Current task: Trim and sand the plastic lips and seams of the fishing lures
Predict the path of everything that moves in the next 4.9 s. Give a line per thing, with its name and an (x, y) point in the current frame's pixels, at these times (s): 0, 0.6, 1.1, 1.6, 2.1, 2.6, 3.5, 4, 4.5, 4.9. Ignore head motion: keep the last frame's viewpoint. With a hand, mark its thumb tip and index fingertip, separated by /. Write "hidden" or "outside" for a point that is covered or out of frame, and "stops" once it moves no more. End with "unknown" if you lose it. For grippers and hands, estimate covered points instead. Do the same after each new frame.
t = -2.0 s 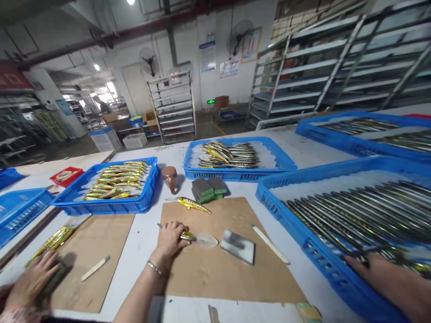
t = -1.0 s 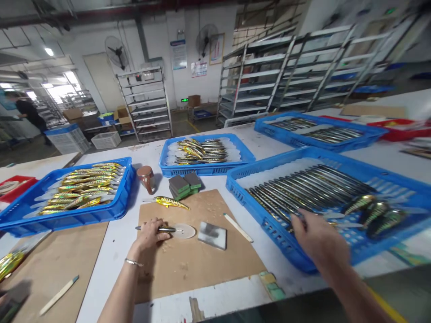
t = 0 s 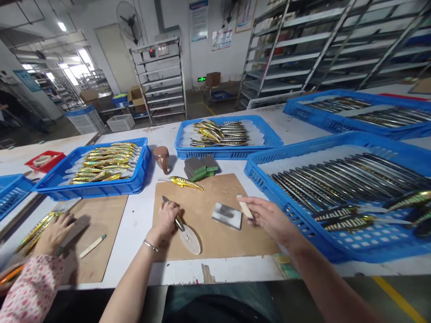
flat wooden-handled scraper knife: (245, 208) (208, 228) (193, 217) (188, 215) (191, 217) (190, 218) (192, 213) (188, 214) (188, 212) (195, 211)
right hand: (245, 204)/(236, 200) (202, 233)/(209, 240) (190, 228)/(192, 231) (189, 226)/(190, 230) (189, 227)/(192, 232) (189, 228)/(191, 232) (189, 224)/(191, 228) (189, 227)/(191, 229) (187, 224)/(188, 226) (188, 220)/(190, 224)

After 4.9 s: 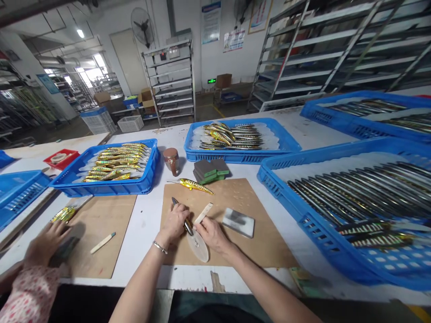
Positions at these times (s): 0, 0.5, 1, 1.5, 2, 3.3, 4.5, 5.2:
gold and black fishing lure with clear lip: (188, 226) (188, 226) (190, 224) (184, 221) (191, 226) (196, 231) stops
flat wooden-handled scraper knife: (203, 214) (206, 212) (205, 211) (219, 211) (208, 216) (210, 234) (208, 239) (211, 227)
left hand: (187, 218)/(189, 221) (185, 219)/(189, 220) (185, 219)/(188, 218) (181, 223)/(183, 219) (192, 230)/(187, 228) (196, 234)/(192, 236) (195, 235)/(193, 237) unknown
right hand: (196, 223)/(198, 227) (198, 221)/(199, 225) (198, 220)/(199, 223) (207, 214)/(205, 215) (204, 220)/(201, 222) (206, 231)/(199, 233) (205, 234)/(199, 235) (207, 228)/(201, 229)

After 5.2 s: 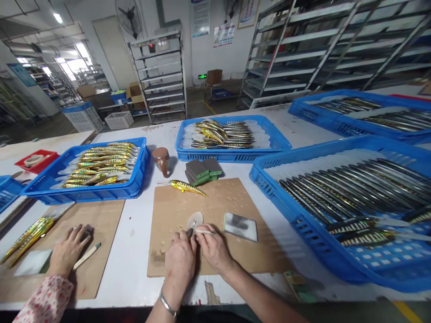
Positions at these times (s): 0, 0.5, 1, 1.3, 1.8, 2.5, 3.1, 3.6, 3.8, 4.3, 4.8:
flat wooden-handled scraper knife: (204, 232) (201, 241) (199, 241) (202, 233) (207, 227) (203, 236) (202, 239) (201, 235) (204, 230) (216, 221) (219, 217)
right hand: (200, 233)/(194, 235) (198, 237)/(192, 240) (197, 239)/(191, 244) (197, 235)/(191, 237) (201, 231)/(197, 231) (199, 232)/(191, 236) (198, 237)/(191, 239) (197, 237)/(191, 240) (198, 235)/(193, 236) (202, 228)/(199, 231) (203, 226)/(202, 219)

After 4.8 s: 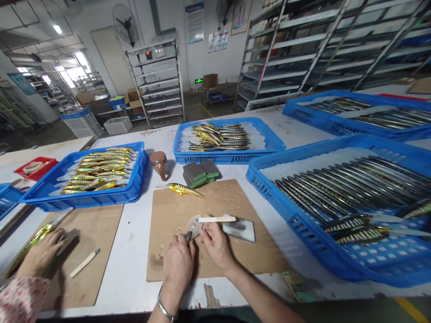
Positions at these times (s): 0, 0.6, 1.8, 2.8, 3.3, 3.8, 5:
gold and black fishing lure with clear lip: (188, 237) (188, 237) (187, 233) (184, 240) (180, 244) (180, 244) (183, 248)
worn gray-white sanding sponge: (238, 229) (238, 229) (238, 229) (225, 250) (209, 240) (215, 245) (218, 246)
left hand: (187, 242)/(184, 245) (188, 242)/(184, 244) (186, 238)/(182, 239) (185, 247)/(185, 236) (186, 253)/(181, 240) stops
right hand: (201, 229)/(201, 222) (200, 233)/(195, 227) (199, 228)/(195, 219) (226, 261)/(212, 239) (209, 250)/(203, 237) (218, 259)/(208, 246) (217, 257)/(208, 246)

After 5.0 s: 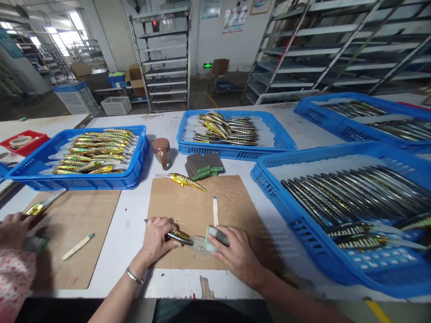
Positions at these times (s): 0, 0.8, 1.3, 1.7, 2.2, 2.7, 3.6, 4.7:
worn gray-white sanding sponge: (216, 240) (222, 241) (205, 233) (202, 230) (193, 222) (194, 223) (229, 224) (201, 232)
right hand: (212, 248)/(205, 238) (211, 247)/(207, 238) (204, 243)/(201, 232) (201, 239)/(197, 228) (197, 235)/(191, 224) (194, 234)/(189, 222) (228, 226)/(226, 216) (200, 242)/(198, 231)

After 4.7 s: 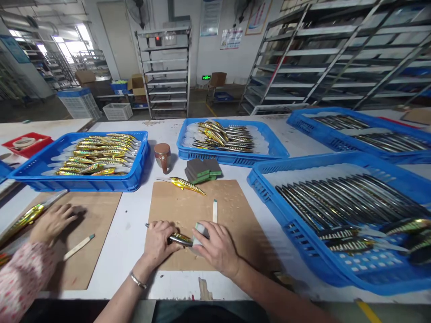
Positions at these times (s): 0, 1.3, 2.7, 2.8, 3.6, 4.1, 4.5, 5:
gold and black fishing lure with clear lip: (179, 239) (181, 241) (176, 230) (176, 231) (179, 230) (176, 225) (189, 226) (191, 229)
flat wooden-handled scraper knife: (215, 213) (215, 213) (218, 197) (221, 195) stops
worn gray-white sanding sponge: (201, 235) (212, 240) (227, 204) (230, 204) (217, 235) (229, 229) (212, 204) (210, 205)
left hand: (187, 248)/(179, 235) (187, 249)/(180, 236) (175, 235)/(174, 227) (174, 235)/(174, 226) (177, 236)/(174, 225) (174, 232)/(169, 229) (185, 236)/(183, 235) (187, 239)/(187, 239)
right hand: (200, 245)/(198, 234) (204, 243)/(200, 234) (218, 210)/(217, 202) (220, 206)/(220, 199) (212, 243)/(209, 230) (223, 232)/(221, 223) (206, 203)/(206, 198) (200, 212)/(199, 208)

